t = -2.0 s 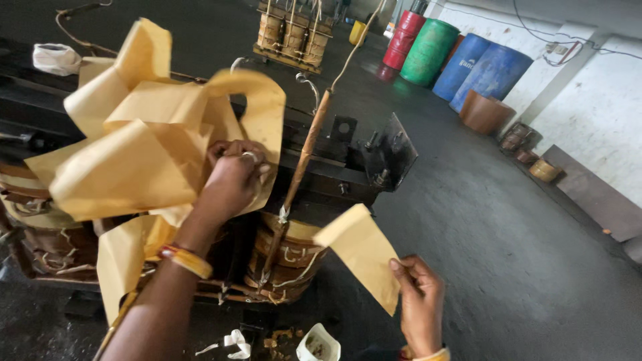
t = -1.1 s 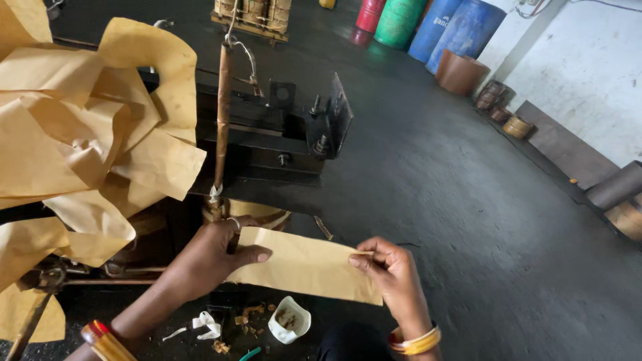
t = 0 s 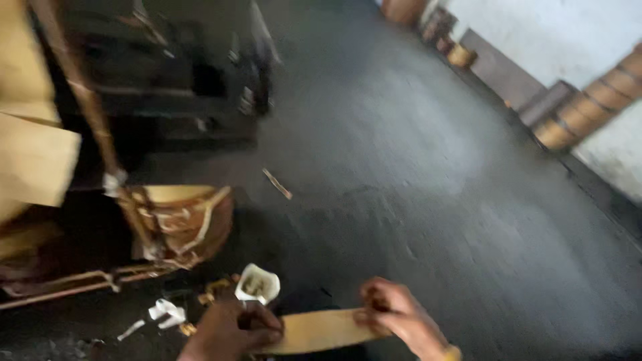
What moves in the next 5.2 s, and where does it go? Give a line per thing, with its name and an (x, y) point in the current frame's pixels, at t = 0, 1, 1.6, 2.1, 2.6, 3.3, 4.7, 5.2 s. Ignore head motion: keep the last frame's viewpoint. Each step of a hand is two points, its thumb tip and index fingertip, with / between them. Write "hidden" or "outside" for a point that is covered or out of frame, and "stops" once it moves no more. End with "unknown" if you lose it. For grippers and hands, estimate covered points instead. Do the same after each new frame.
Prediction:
narrow tan paper strip: (319, 330) (332, 335) (349, 345) (237, 345) (245, 354) (248, 338) (215, 255) (214, 258)
left hand: (277, 336)/(276, 329) (279, 346)/(289, 339) outside outside outside/(235, 356) (223, 309)/(228, 300) (187, 262)/(176, 248) (200, 254)/(187, 244)
right hand: (369, 316)/(363, 301) (397, 327)/(389, 326) (386, 325)/(388, 331) (303, 265)/(300, 263) (267, 317)/(262, 297) (278, 314)/(267, 292) (214, 248)/(210, 246) (213, 249)/(209, 249)

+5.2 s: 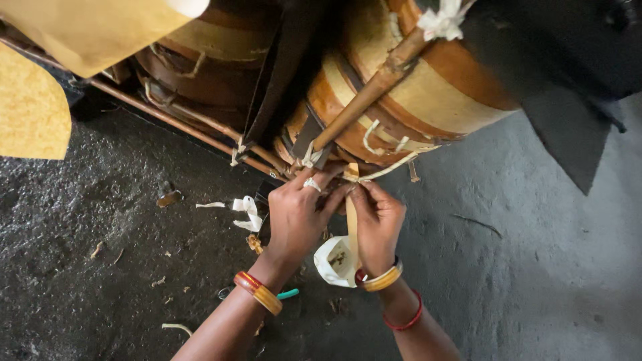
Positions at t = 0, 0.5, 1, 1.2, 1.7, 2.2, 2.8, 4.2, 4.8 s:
narrow tan paper strip: (351, 206) (346, 177) (348, 183) (347, 186) (344, 194) (325, 189) (356, 168) (366, 208) (359, 177)
left hand: (345, 190)/(342, 166) (328, 183)/(327, 172) (327, 194)/(331, 180) (332, 192)/(334, 175) (336, 205)/(337, 180) (331, 175)/(326, 175) (336, 196)/(344, 169) (338, 177)/(329, 173) (338, 183)/(340, 173)
right hand: (351, 187)/(345, 182) (352, 188)/(349, 179) (345, 194)/(344, 186) (348, 192)/(344, 186) (344, 203)/(341, 213) (354, 189)/(355, 179) (353, 197)/(364, 187) (379, 190)/(368, 171) (357, 194)/(367, 186)

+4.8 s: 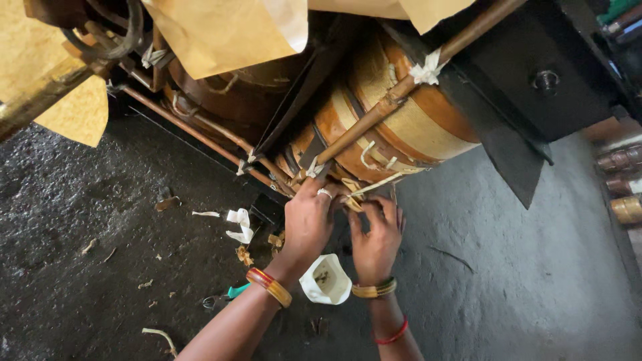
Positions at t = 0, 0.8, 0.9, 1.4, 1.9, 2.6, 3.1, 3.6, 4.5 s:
narrow tan paper strip: (351, 199) (355, 185) (360, 185) (362, 174) (358, 214) (358, 183) (362, 181) (364, 193) (362, 178)
left hand: (332, 203)/(335, 194) (337, 201)/(330, 199) (341, 196)/(334, 193) (346, 204)/(352, 190) (342, 200)/(349, 191) (343, 195)/(336, 196) (350, 195)/(354, 181) (343, 202)/(353, 182) (350, 186)/(344, 187)
right hand: (348, 213)/(357, 206) (381, 206)/(365, 204) (371, 203)/(365, 195) (356, 211)/(355, 191) (353, 224)/(365, 225) (377, 205)/(365, 202) (362, 210)/(364, 188) (360, 205)/(369, 200) (376, 197)/(366, 188)

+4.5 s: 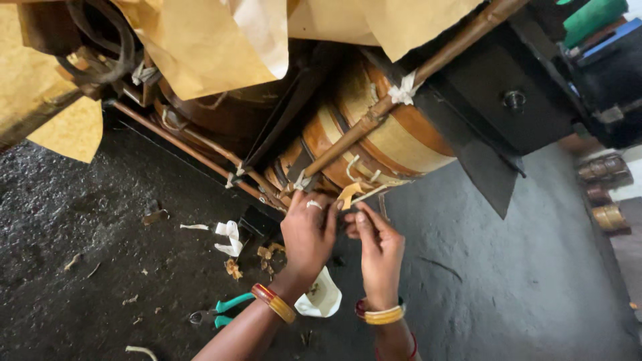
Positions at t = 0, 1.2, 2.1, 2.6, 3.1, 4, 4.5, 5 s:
narrow tan paper strip: (349, 195) (354, 193) (348, 226) (346, 208) (348, 201) (355, 228) (344, 218) (347, 202)
left hand: (338, 203)/(332, 203) (344, 209)/(343, 204) (332, 228)/(332, 219) (326, 212)/(322, 211) (336, 218)/(337, 207) (332, 231)/(341, 209) (335, 223)/(329, 218) (335, 217)/(336, 211)
right hand: (363, 213)/(353, 204) (356, 225)/(363, 208) (356, 233)/(354, 250) (372, 219)/(360, 212) (359, 240)/(352, 210) (360, 237)/(359, 246) (355, 215)/(346, 228) (365, 223)/(359, 213)

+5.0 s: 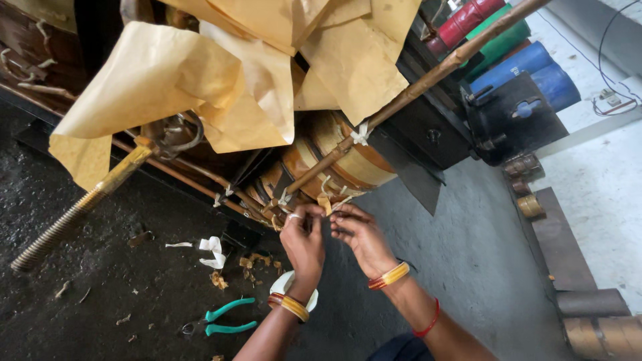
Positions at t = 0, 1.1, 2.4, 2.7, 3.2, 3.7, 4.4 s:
narrow tan paper strip: (325, 205) (330, 213) (333, 215) (334, 218) (325, 213) (321, 212) (314, 216)
left hand: (317, 217)/(317, 212) (325, 218)/(321, 215) (322, 209)/(328, 206) (320, 213)/(331, 208) (321, 219)/(322, 211) (316, 216)/(316, 207) (318, 225)/(310, 218)
right hand: (340, 218)/(335, 212) (335, 215)/(329, 225) (289, 318)/(288, 299) (298, 303)/(306, 278) (330, 231)/(327, 223) (334, 234)/(328, 224) (328, 223)/(321, 212)

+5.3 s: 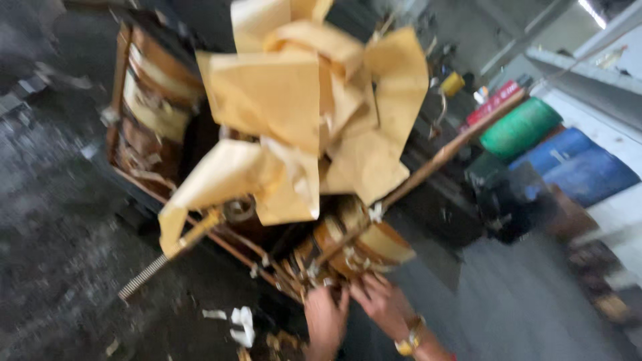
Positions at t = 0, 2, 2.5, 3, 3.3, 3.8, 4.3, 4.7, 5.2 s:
large creased tan paper sheet: (267, 100) (267, 100) (267, 100) (278, 116) (282, 110) (302, 96) (300, 110) (325, 117) (294, 112)
left hand: (347, 289)/(336, 289) (391, 224)/(401, 204) outside outside (213, 0)/(210, 5) (246, 29)/(255, 5) (256, 45)/(259, 32) (312, 85)/(315, 83) (280, 173)/(311, 128)

